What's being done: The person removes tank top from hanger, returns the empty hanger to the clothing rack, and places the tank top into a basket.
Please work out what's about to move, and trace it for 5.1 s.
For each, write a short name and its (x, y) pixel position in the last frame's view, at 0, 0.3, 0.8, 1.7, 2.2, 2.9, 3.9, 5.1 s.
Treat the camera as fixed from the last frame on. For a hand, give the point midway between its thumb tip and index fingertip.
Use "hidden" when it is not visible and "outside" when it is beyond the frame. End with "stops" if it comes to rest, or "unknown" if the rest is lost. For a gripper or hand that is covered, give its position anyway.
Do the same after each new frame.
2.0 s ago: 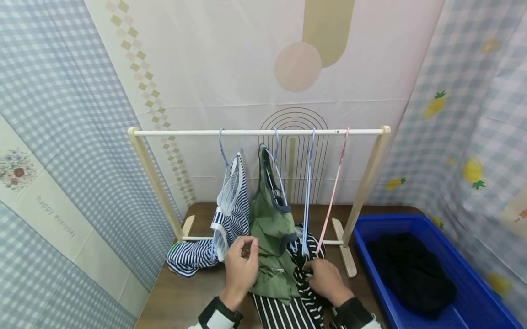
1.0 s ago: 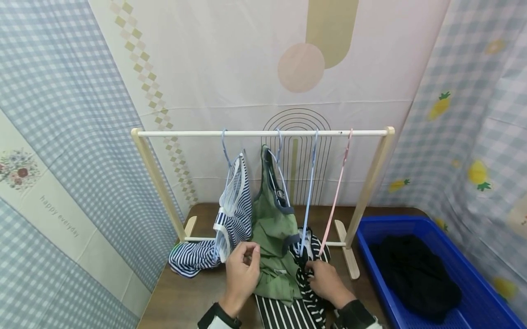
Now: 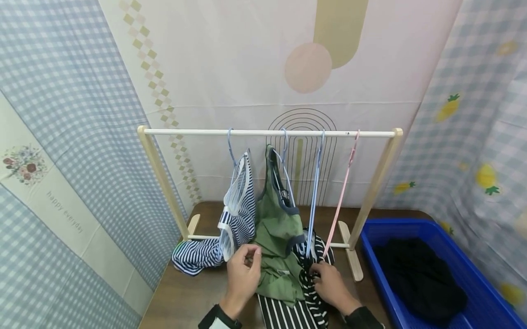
black and white striped tank top: (307, 296) (308, 296) (325, 294) (367, 267) (400, 233) (414, 226) (431, 213) (439, 245)
left hand: (264, 249) (263, 249) (262, 250) (259, 254) (262, 253) (262, 255) (262, 260) (261, 260)
right hand: (316, 279) (317, 278) (333, 265) (397, 241) (449, 212) (470, 200) (488, 187) (473, 202)

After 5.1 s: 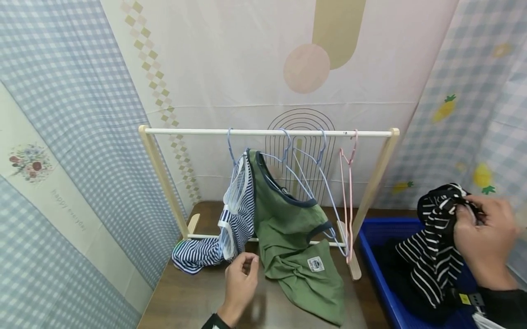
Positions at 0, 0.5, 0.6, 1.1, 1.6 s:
black and white striped tank top: (436, 243) (429, 256) (428, 258) (423, 266) (420, 269)
right hand: (469, 200) (453, 211) (450, 215) (435, 234) (428, 245)

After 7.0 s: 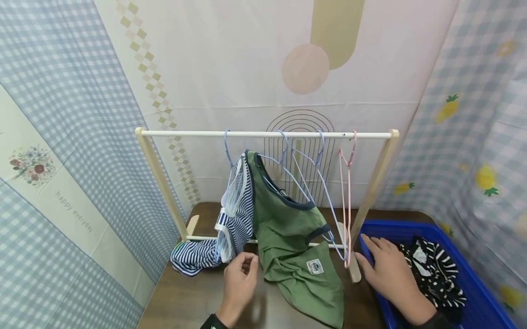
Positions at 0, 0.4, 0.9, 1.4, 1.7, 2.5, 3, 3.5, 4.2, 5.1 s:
green tank top: (290, 242) (290, 242) (290, 242) (290, 242) (290, 242) (290, 242) (290, 242) (296, 247) (294, 247) (293, 253)
left hand: (260, 258) (264, 259) (266, 261) (268, 259) (275, 252) (297, 196) (305, 189) (307, 190) (304, 186) (305, 203)
right hand: (360, 246) (332, 259) (315, 268) (315, 269) (314, 270) (312, 271) (312, 274) (311, 274) stops

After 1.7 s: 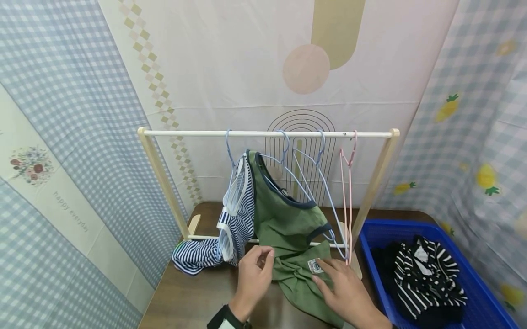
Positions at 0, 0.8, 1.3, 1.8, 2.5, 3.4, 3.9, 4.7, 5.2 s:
green tank top: (291, 242) (291, 242) (291, 242) (298, 245) (296, 245) (296, 250) (299, 266) (301, 268) (299, 270)
light blue wire hanger: (285, 165) (285, 165) (285, 165) (285, 167) (285, 164) (288, 173) (292, 190) stops
left hand: (277, 251) (299, 195) (306, 188) (308, 189) (305, 186) (306, 201) (311, 224) stops
right hand: (315, 268) (313, 270) (313, 272) (313, 273) (313, 276) (313, 277) (313, 279) (324, 265) (315, 262)

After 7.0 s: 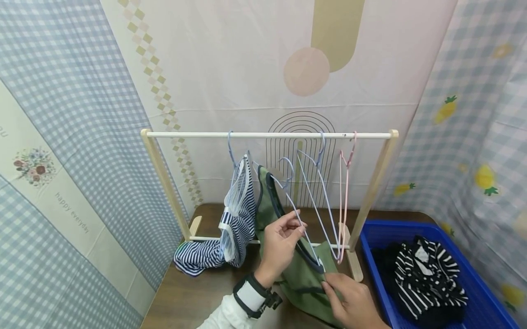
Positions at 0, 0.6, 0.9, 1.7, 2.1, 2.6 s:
green tank top: (301, 271) (299, 273) (296, 275) (272, 228) stops
light blue wire hanger: (286, 192) (288, 192) (291, 197) (292, 205) stops
left hand: (305, 218) (307, 220) (309, 228) (309, 235) (309, 237) (309, 241)
right hand: (324, 282) (326, 281) (312, 263) (304, 266) (307, 261) (294, 226)

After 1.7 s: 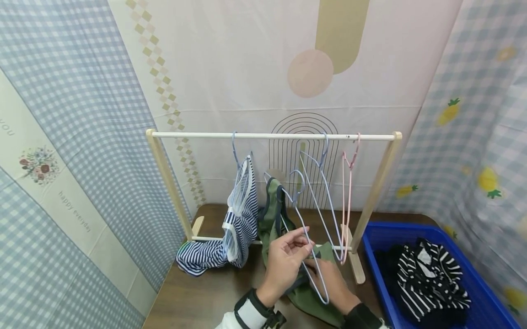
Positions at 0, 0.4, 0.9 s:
right hand: (307, 267) (309, 262) (297, 226)

